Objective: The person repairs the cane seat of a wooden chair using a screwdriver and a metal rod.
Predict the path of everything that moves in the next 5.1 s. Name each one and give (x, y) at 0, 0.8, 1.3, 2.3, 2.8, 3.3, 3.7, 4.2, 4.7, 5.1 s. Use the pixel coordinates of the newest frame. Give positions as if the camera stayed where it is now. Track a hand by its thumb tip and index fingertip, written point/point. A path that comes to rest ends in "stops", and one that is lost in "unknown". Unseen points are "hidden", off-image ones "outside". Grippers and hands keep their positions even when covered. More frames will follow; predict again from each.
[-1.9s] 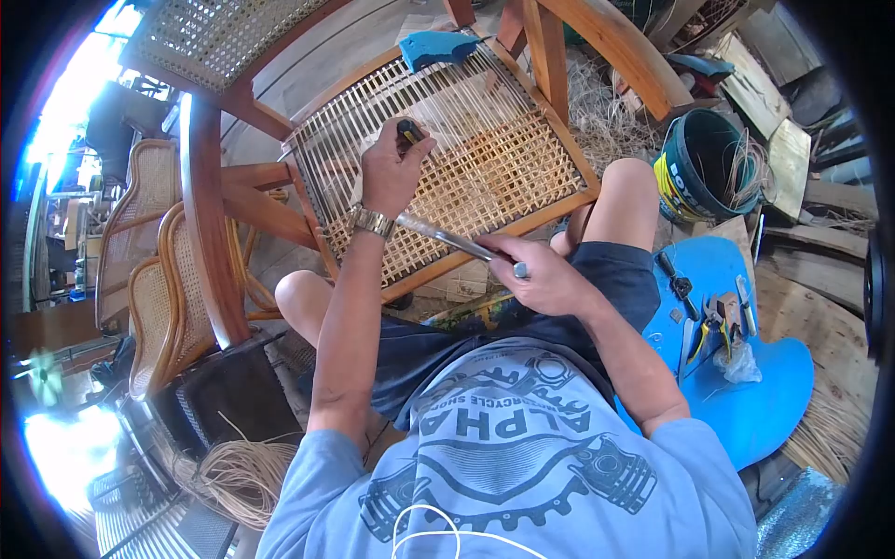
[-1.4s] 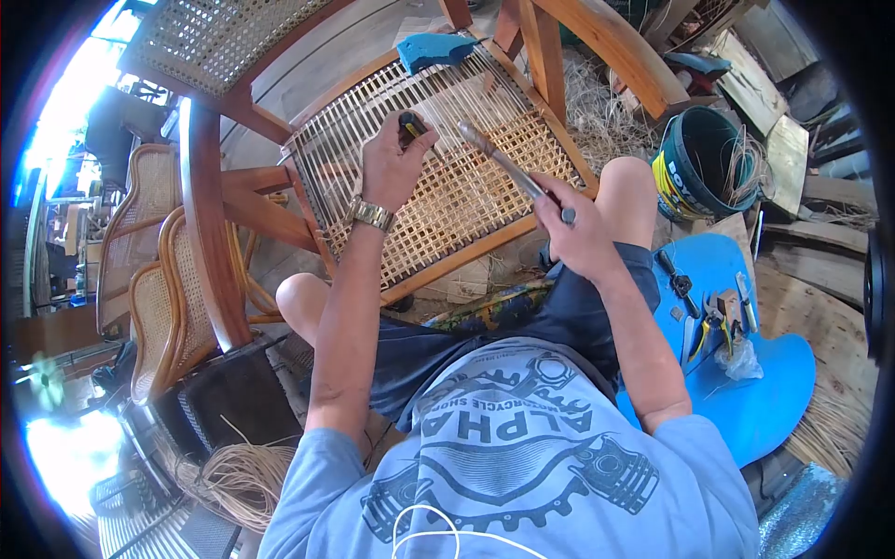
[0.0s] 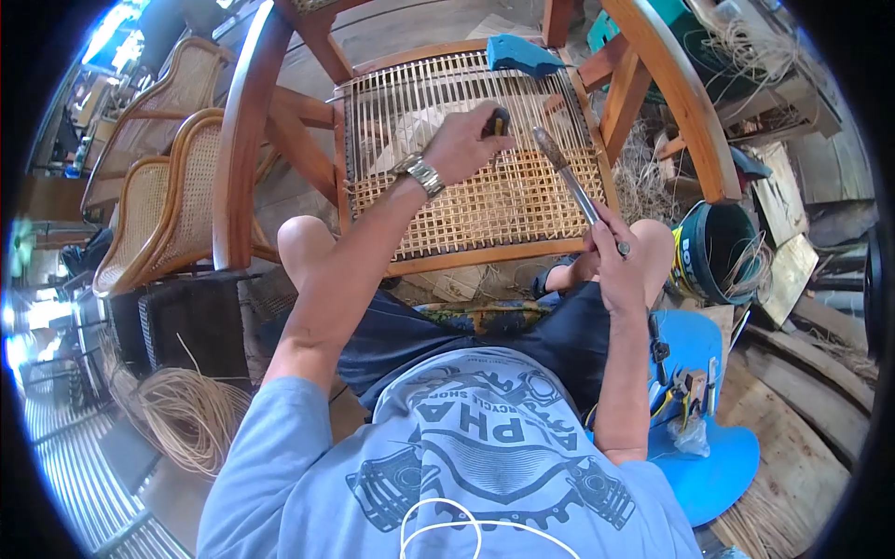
black and yellow screwdriver: (498, 127) (467, 133) (478, 146) (484, 127) (489, 148) (481, 154) (488, 157) (501, 167) (485, 172) (365, 198)
metal rod with hammer head: (576, 189) (530, 249) (505, 246) (553, 197) (582, 237) (539, 264) (513, 256) (567, 238) (564, 265) (619, 258)
left hand: (513, 142)/(501, 129) (486, 146)/(475, 134) (496, 159)/(480, 144) (501, 137)/(486, 122) (507, 165)/(499, 151) (501, 168)/(494, 153) (504, 170)/(499, 156) (515, 182)/(512, 166) (501, 185)/(499, 168) (367, 193)/(360, 180)
right hand: (593, 222)/(585, 204) (557, 284)/(548, 261) (523, 274)/(517, 253) (565, 236)/(560, 216) (596, 276)/(591, 254) (564, 297)/(555, 278) (533, 286)/(526, 264) (579, 279)/(572, 258) (579, 303)/(573, 279) (622, 310)/(620, 281)

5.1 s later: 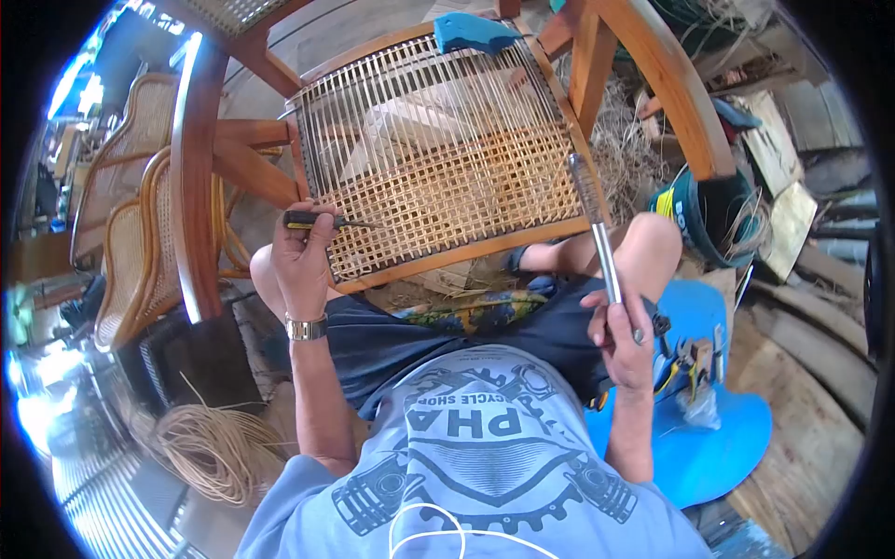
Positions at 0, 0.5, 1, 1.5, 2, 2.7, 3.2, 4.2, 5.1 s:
black and yellow screwdriver: (322, 221) (417, 116) (416, 109) (419, 124) (410, 136) (430, 157) (427, 162) (415, 132) (419, 127)
metal rod with hammer head: (601, 245) (550, 213) (521, 185) (514, 224) (535, 254) (468, 274) (470, 277) (466, 249) (472, 224)
left hand: (323, 215)/(313, 203) (441, 123)/(430, 107) (441, 112)/(428, 103) (440, 131)/(430, 116) (432, 137)/(419, 126) (450, 164)/(439, 150) (450, 171)/(439, 157) (439, 135)/(426, 125) (445, 133)/(432, 120)
right hand: (609, 302)/(605, 268) (567, 255)/(563, 234) (540, 227)/(538, 201) (536, 265)/(531, 241) (554, 297)/(548, 271) (496, 306)/(487, 279) (497, 298)/(490, 270) (492, 279)/(483, 252) (499, 258)/(491, 235)

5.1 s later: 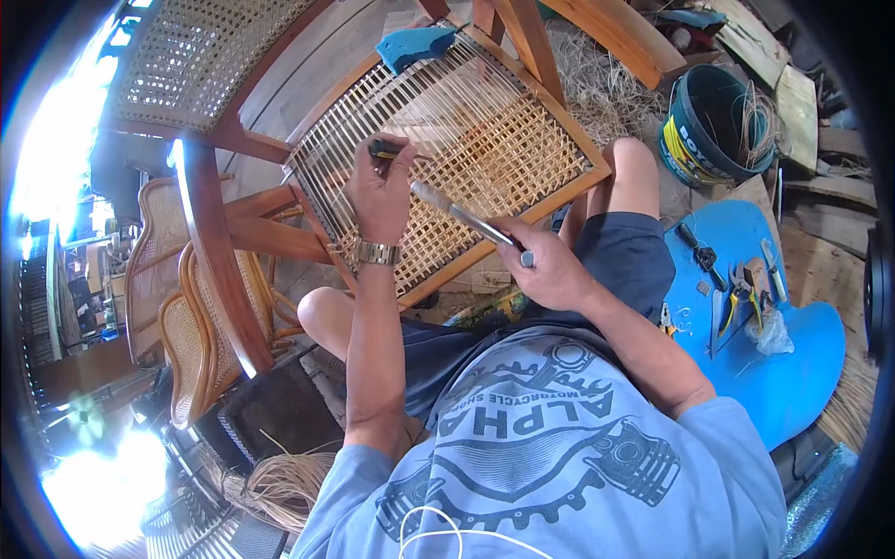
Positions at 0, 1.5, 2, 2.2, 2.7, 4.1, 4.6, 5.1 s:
black and yellow screwdriver: (390, 151) (411, 116) (434, 115) (426, 122) (413, 136) (432, 162) (432, 183) (422, 176)
metal rod with hammer head: (470, 219) (530, 125) (544, 131) (532, 168) (558, 160) (570, 189) (550, 214) (511, 267)
left hand: (414, 147)/(399, 141) (435, 118)/(417, 113) (457, 120)/(433, 116) (453, 129)/(428, 123) (437, 138)/(423, 130) (453, 168)/(442, 155) (450, 184)/(440, 174) (443, 177)/(428, 166)
right hand: (505, 242)/(492, 223) (563, 141)/(549, 130) (580, 154)/(566, 140) (573, 183)/(558, 169) (592, 191)/(576, 176) (602, 228)/(591, 201) (582, 256)/(569, 228) (548, 295)/(536, 271)

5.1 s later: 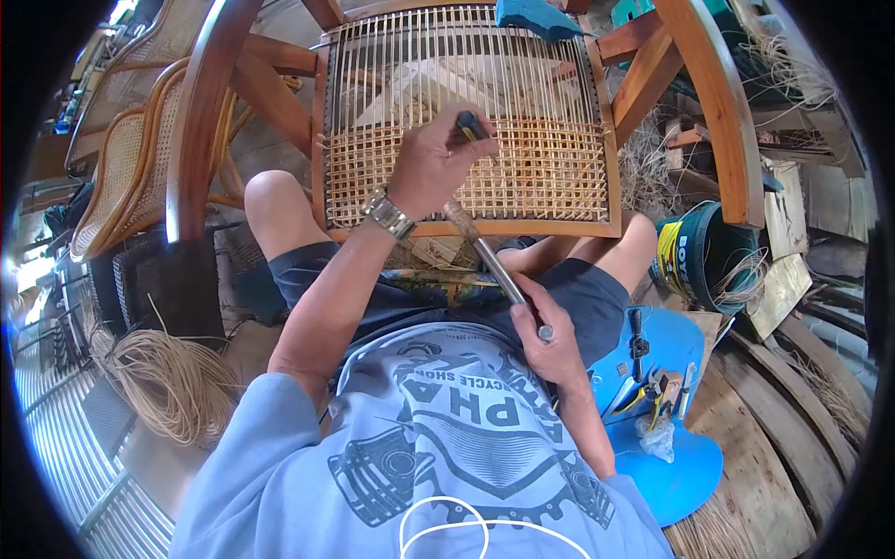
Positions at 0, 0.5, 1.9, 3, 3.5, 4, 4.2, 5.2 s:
black and yellow screwdriver: (474, 131) (477, 111) (474, 97) (473, 85) (510, 83) (591, 78) (593, 80) (308, 206)
metal rod with hammer head: (494, 264) (498, 239) (470, 217) (499, 201) (562, 227) (633, 262) (608, 250) (335, 222)
left hand: (494, 146)/(486, 127) (498, 126)/(488, 110) (495, 112)/(487, 94) (496, 100)/(489, 79) (532, 101)/(524, 81) (608, 101)/(600, 83) (606, 99)/(596, 81) (332, 187)/(348, 187)
right hand: (515, 309)/(513, 281) (514, 277)/(512, 247) (489, 262)/(488, 230) (509, 248)/(515, 215) (571, 274)/(575, 247) (629, 302)/(633, 279) (610, 298)/(614, 272) (513, 32)/outside

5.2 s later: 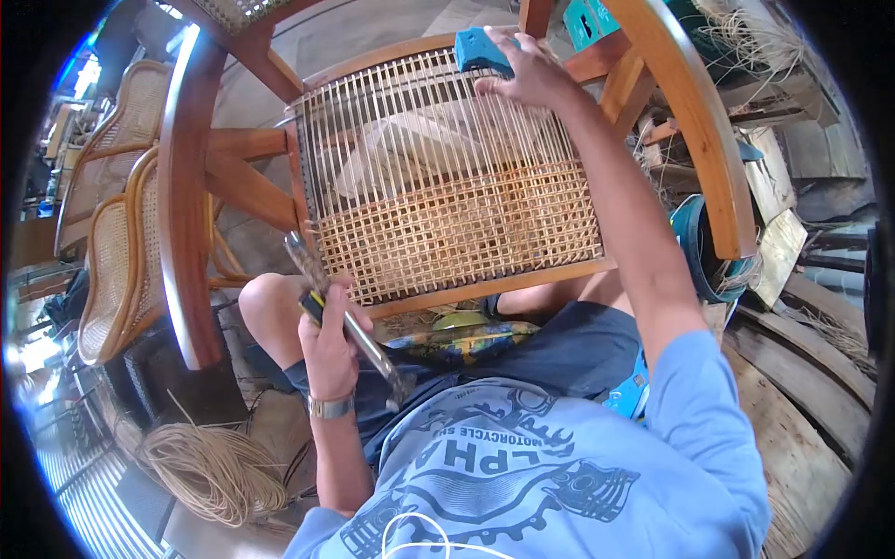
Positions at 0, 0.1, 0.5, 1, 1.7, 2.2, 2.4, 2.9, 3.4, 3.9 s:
black and yellow screwdriver: (315, 309) (317, 321) (319, 312) (331, 322) (313, 325) (293, 369) (284, 377) (289, 363) (293, 338) (521, 242)
metal rod with hammer head: (344, 320) (346, 332) (346, 326) (359, 337) (340, 334) (314, 370) (305, 379) (308, 365) (318, 335) (590, 283)
blue sponge: (482, 50) (482, 48) (494, 245) (604, 211) (506, 172) (348, 231) (345, 148) (521, 65) (326, 119) (337, 119)
left hand: (334, 288)/(349, 282) (334, 304)/(351, 296) (334, 297)/(351, 292) (350, 308)/(368, 303) (330, 306)/(350, 300) (301, 350)/(317, 343) (291, 359)/(306, 349) (296, 343)/(312, 336) (311, 319)/(322, 307) (558, 233)/(553, 240)
right hand: (478, 78)/(489, 24) (486, 75)/(484, 32) (505, 283)/(496, 240) (610, 244)/(618, 212) (522, 206)/(511, 177) (344, 266)/(345, 238) (328, 196)/(329, 163) (503, 87)/(518, 58) (313, 184)/(321, 123) (597, 339)/(585, 327)

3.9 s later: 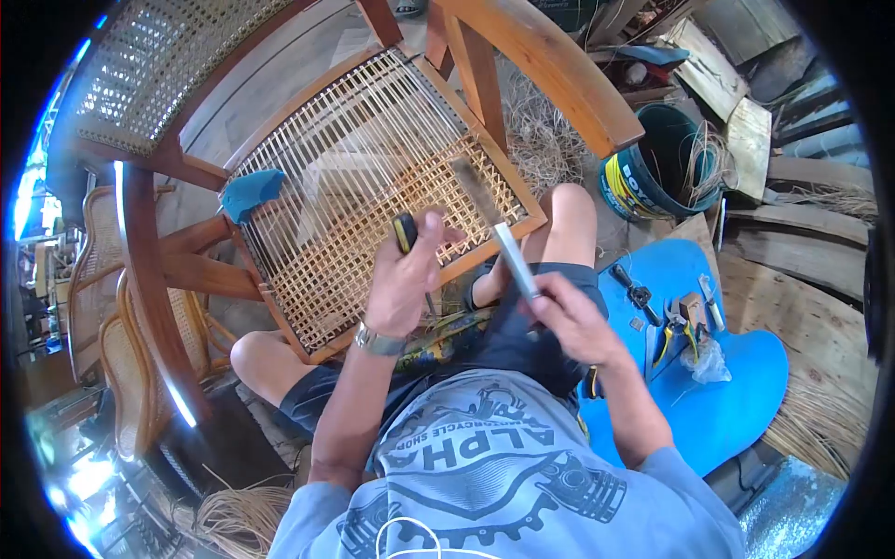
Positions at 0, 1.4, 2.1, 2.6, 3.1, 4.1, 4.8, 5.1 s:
black and yellow screwdriver: (408, 238) (437, 120) (444, 132) (446, 140) (456, 153) (484, 180) (426, 140) (429, 140)
metal rod with hammer head: (508, 247) (505, 224) (522, 207) (520, 246) (522, 260) (549, 251) (522, 250) (522, 205)
left hand: (434, 215)/(445, 222) (459, 126)/(451, 116) (464, 142)/(457, 129) (468, 145)/(465, 133) (477, 162)/(474, 147) (499, 190)/(494, 176) (447, 147)/(438, 135) (449, 146)/(440, 134)
right hand: (534, 300)/(523, 292) (531, 252)/(518, 220) (545, 256)/(536, 227) (554, 278)/(537, 250) (558, 296)/(543, 271) (578, 291)/(573, 265) (549, 288)/(544, 256) (532, 263)/(522, 231)

